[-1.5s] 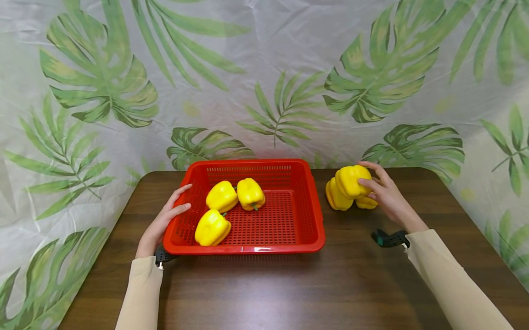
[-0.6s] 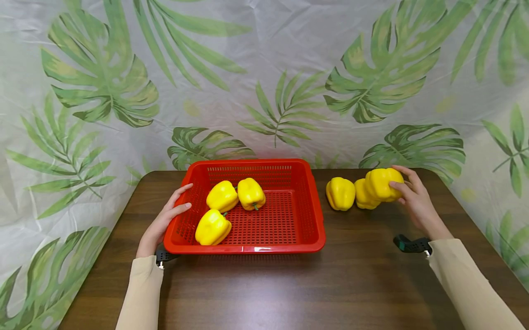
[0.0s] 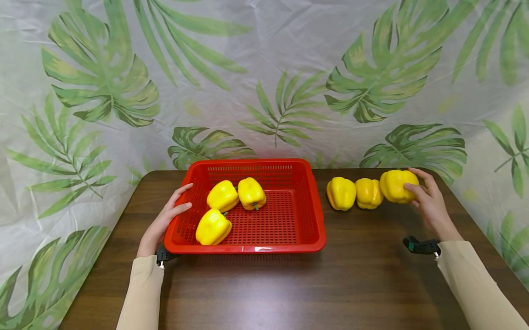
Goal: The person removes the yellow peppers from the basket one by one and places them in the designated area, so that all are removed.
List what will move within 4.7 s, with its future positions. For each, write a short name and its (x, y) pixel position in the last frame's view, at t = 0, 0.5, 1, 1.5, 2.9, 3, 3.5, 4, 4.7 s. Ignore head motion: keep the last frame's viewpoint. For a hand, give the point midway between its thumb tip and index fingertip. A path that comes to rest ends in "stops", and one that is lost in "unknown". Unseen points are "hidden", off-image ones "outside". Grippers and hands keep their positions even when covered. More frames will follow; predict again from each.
right hand: (410, 177) (415, 181) (411, 185) (404, 184) (391, 169) (383, 168) (347, 165) (314, 165) (280, 171)

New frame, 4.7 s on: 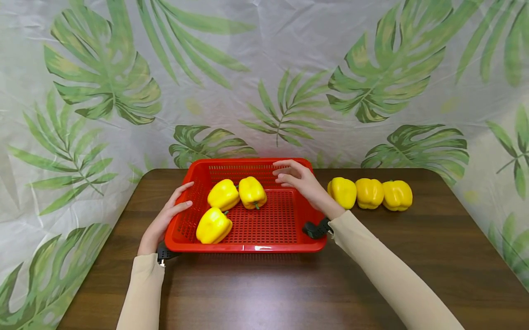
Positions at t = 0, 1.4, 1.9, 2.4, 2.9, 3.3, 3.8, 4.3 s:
yellow bell pepper: (252, 192) (252, 192) (252, 193) (252, 194) (252, 187) (254, 184) (258, 185) (263, 186)
right hand: (281, 171) (256, 180) (258, 182) (255, 184) (256, 177) (259, 175) (262, 177) (266, 179)

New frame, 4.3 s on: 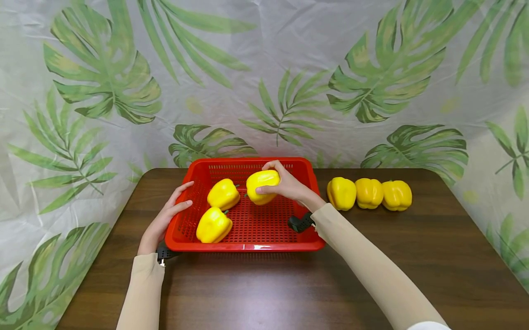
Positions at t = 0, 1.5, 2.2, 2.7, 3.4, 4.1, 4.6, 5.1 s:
yellow bell pepper: (263, 186) (280, 186) (292, 182) (305, 178) (323, 181) (339, 192) (347, 201) (351, 212)
right hand: (266, 179) (278, 175) (295, 170) (311, 168) (331, 170) (348, 180) (356, 191) (359, 202)

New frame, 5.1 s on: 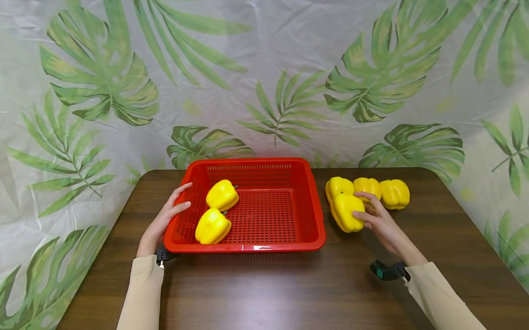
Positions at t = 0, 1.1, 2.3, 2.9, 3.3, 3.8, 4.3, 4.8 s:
yellow bell pepper: (348, 212) (349, 225) stops
right hand: (357, 201) (360, 214) (359, 196) (332, 186) (307, 185) (278, 189) (250, 201) (232, 211)

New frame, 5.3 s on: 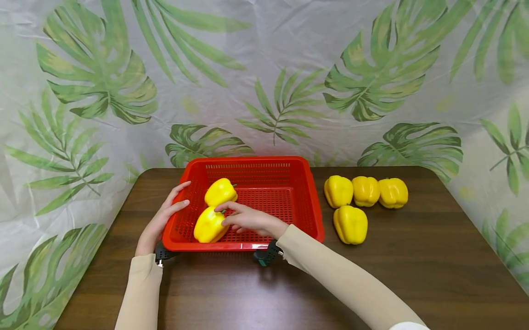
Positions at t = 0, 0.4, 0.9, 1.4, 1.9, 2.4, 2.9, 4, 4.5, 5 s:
yellow bell pepper: (211, 225) (210, 225) (208, 225) (211, 224) (214, 221) (225, 211) (238, 205) (267, 191) (283, 188) (300, 187)
right hand: (224, 217) (220, 221) (216, 224) (217, 222) (220, 218) (229, 204) (244, 196) (277, 181) (291, 177) (309, 176)

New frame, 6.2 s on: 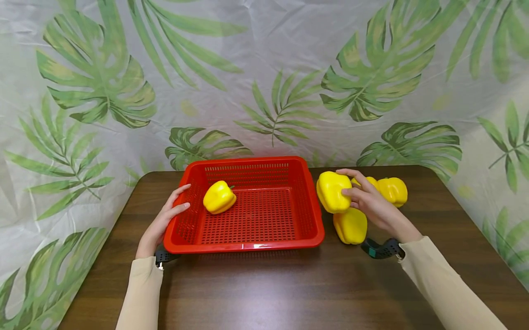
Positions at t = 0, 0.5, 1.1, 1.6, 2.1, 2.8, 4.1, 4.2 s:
yellow bell pepper: (334, 192) (347, 195) (363, 199) (373, 204) (384, 212) (381, 220) stops
right hand: (343, 180) (357, 183) (371, 187) (383, 191) (394, 199) (388, 209) (396, 198) (396, 196)

